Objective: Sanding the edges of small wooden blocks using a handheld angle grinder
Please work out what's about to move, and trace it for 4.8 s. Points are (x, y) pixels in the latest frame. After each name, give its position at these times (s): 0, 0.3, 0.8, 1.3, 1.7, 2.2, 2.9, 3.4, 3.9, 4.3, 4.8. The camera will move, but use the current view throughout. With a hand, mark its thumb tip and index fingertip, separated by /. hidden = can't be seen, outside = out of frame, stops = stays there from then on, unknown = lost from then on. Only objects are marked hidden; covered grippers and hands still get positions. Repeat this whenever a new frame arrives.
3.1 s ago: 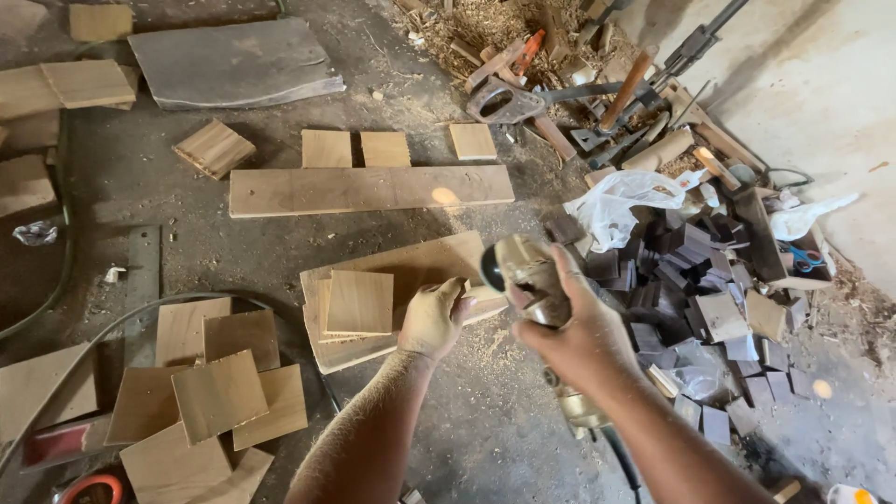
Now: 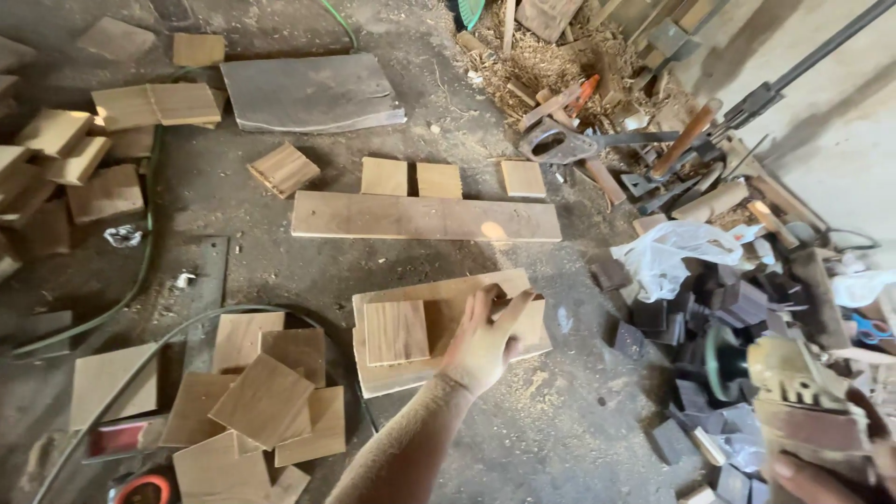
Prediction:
angle grinder: (805, 417) (746, 387) (596, 346) (567, 343) (593, 344) (563, 346) (574, 346) (607, 341) (565, 344) (609, 340) (577, 343)
small square wooden block: (521, 322) (529, 332) (516, 331) (508, 336) (516, 329) (508, 335) (511, 334) (520, 331) (511, 338) (521, 332) (512, 334)
left hand: (514, 334)/(534, 291) (514, 345)/(522, 312) (519, 340)/(506, 333) (513, 340)/(510, 328) (516, 339)/(512, 328) (514, 340)/(512, 335) (517, 338)/(510, 338) (513, 339)/(513, 328) (517, 341)/(512, 337) (515, 338)/(513, 333) (516, 341)/(508, 345)
right hand: (776, 476)/(818, 383) (714, 447)/(752, 344) (570, 385)/(614, 293) (547, 387)/(575, 294) (570, 381)/(607, 290) (548, 390)/(577, 293) (553, 383)/(589, 291) (580, 372)/(622, 285) (551, 386)/(580, 296) (583, 378)/(623, 287) (558, 383)/(593, 290)

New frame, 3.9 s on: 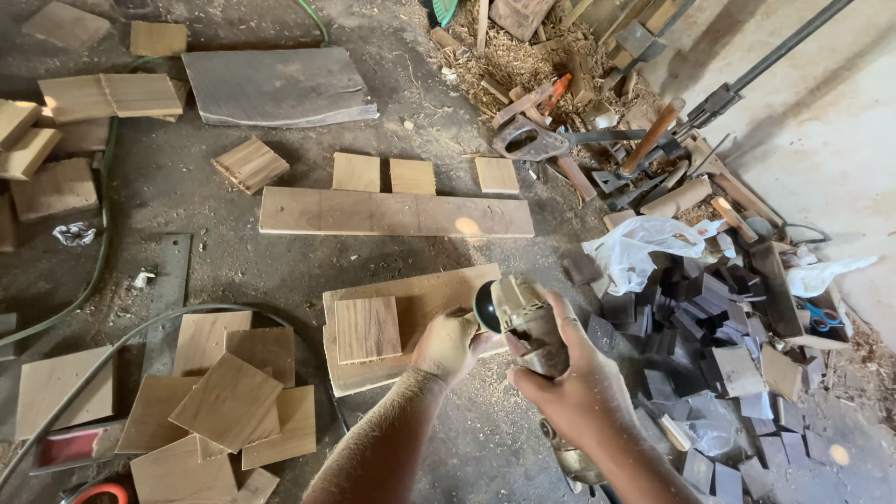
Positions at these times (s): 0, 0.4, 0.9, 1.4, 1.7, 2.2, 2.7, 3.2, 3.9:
angle grinder: (535, 336) (577, 332) (546, 335) (593, 327) (624, 352) (625, 354) (559, 326) (537, 334) (608, 335)
small square wooden block: (483, 333) (493, 327) (484, 330) (501, 327) (501, 323) (514, 313) (493, 322) (485, 336) (500, 327)
left hand: (489, 336)/(484, 332) (487, 333)/(485, 328) (488, 336)/(480, 340) (482, 335)/(486, 328) (500, 331)/(494, 285) (509, 313)/(503, 306) (485, 332)/(483, 327) stops
right hand: (521, 378)/(550, 289) (552, 369)/(591, 280) (528, 375)/(561, 283) (567, 363)/(619, 281) (596, 384)/(657, 314) (594, 388)/(659, 313) (540, 372)/(583, 276) (519, 376)/(560, 285) (582, 367)/(636, 294)

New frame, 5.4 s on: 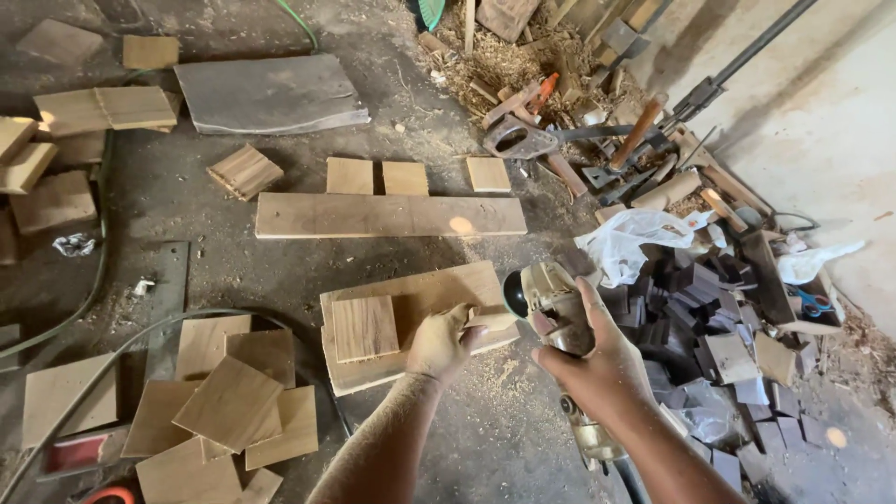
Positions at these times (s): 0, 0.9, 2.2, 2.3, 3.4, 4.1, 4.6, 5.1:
angle grinder: (563, 319) (521, 321) (538, 328) (549, 328) (546, 327) (528, 331) (565, 333) (532, 332)
small square wooden block: (487, 319) (470, 326) (479, 326) (483, 326) (482, 326) (474, 331) (487, 325) (477, 330)
right hand: (541, 362)/(583, 280) (509, 363)/(535, 273) (520, 366)/(551, 276) (530, 369)/(562, 277) (525, 373)/(551, 281) (515, 374)/(539, 281) (546, 371)/(581, 284) (515, 370)/(545, 277)

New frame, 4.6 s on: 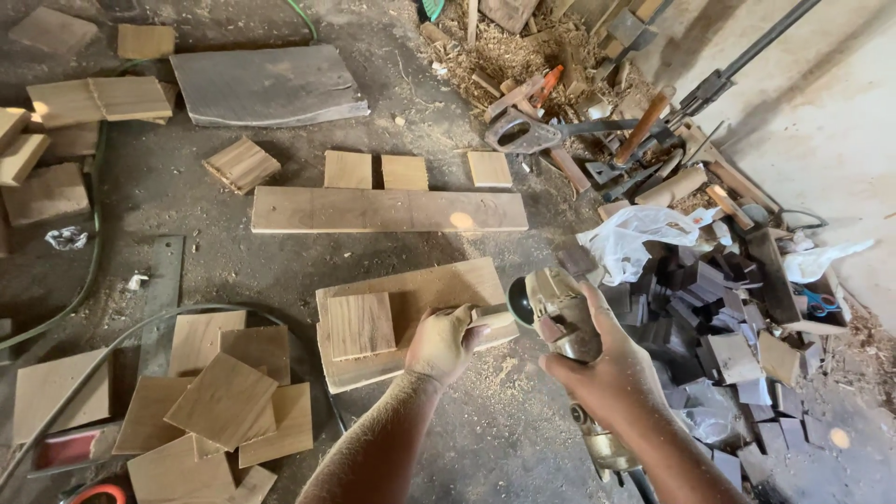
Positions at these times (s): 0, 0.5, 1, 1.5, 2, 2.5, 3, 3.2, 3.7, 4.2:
angle grinder: (567, 328) (533, 326) (527, 325) (594, 322) (538, 329) (604, 322) (633, 365) (629, 365) (591, 325) (577, 318)
small square wooden block: (487, 319) (477, 324) (477, 325) (494, 317) (483, 324) (498, 320) (509, 312) (515, 312) (502, 317) (498, 315)
left hand: (480, 328)/(478, 317) (479, 330)/(480, 317) (479, 328)/(482, 316) (478, 328)/(477, 317) (483, 329)/(477, 321) (478, 329)/(478, 321) (514, 313)/(511, 305) (503, 312)/(500, 310) (485, 328)/(484, 315) (483, 326)/(482, 318)
right hand: (547, 367)/(583, 278) (516, 365)/(547, 271) (512, 369)/(549, 276) (573, 363)/(615, 280) (523, 367)/(551, 271) (579, 358)/(619, 277) (606, 403)/(667, 328) (600, 398)/(663, 325) (565, 363)/(618, 286) (553, 358)/(600, 279)

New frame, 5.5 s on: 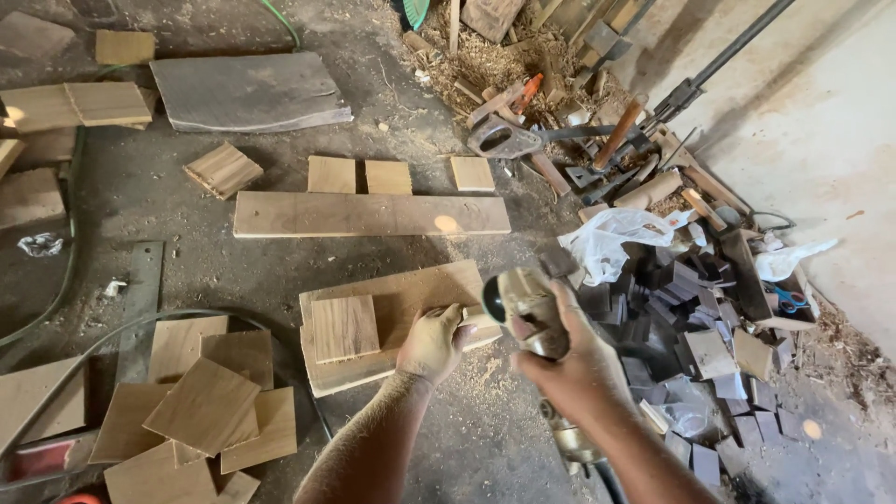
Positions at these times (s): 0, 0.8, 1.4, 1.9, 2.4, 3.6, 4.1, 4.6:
angle grinder: (536, 322) (605, 335) (600, 349) (558, 322) (515, 319) (768, 417) (729, 412) (673, 392)
small square wooden block: (476, 319) (490, 316) (490, 319) (480, 322) (469, 321) (222, 405) stops
small square wooden block with striped grain: (344, 328) (344, 328) (344, 328) (344, 328) (344, 328) (344, 328) (418, 314) (470, 311)
left hand: (466, 328)/(463, 323) (469, 330)/(473, 310) (474, 325)/(472, 313) (464, 328)/(465, 315) (463, 330)/(466, 319) (345, 362)/(290, 320) (437, 331)/(416, 262) (463, 325)/(461, 310)
right hand: (519, 360)/(553, 273) (577, 370)/(629, 297) (572, 381)/(629, 313) (536, 361)/(582, 284) (503, 358)/(541, 271) (753, 466)/(768, 389) (712, 484)/(747, 379) (652, 448)/(691, 353)

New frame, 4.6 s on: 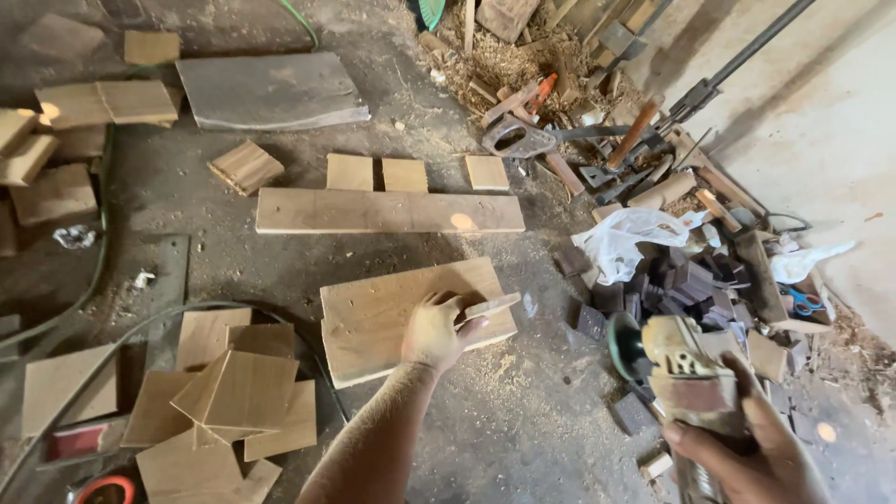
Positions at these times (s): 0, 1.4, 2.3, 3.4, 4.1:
angle grinder: (696, 392) (546, 319) (553, 308) (559, 319) (541, 319)
right hand: (674, 448)/(715, 354) (528, 358)/(568, 268) (530, 354)/(581, 267) (539, 357)/(580, 276) (524, 358)/(554, 266)

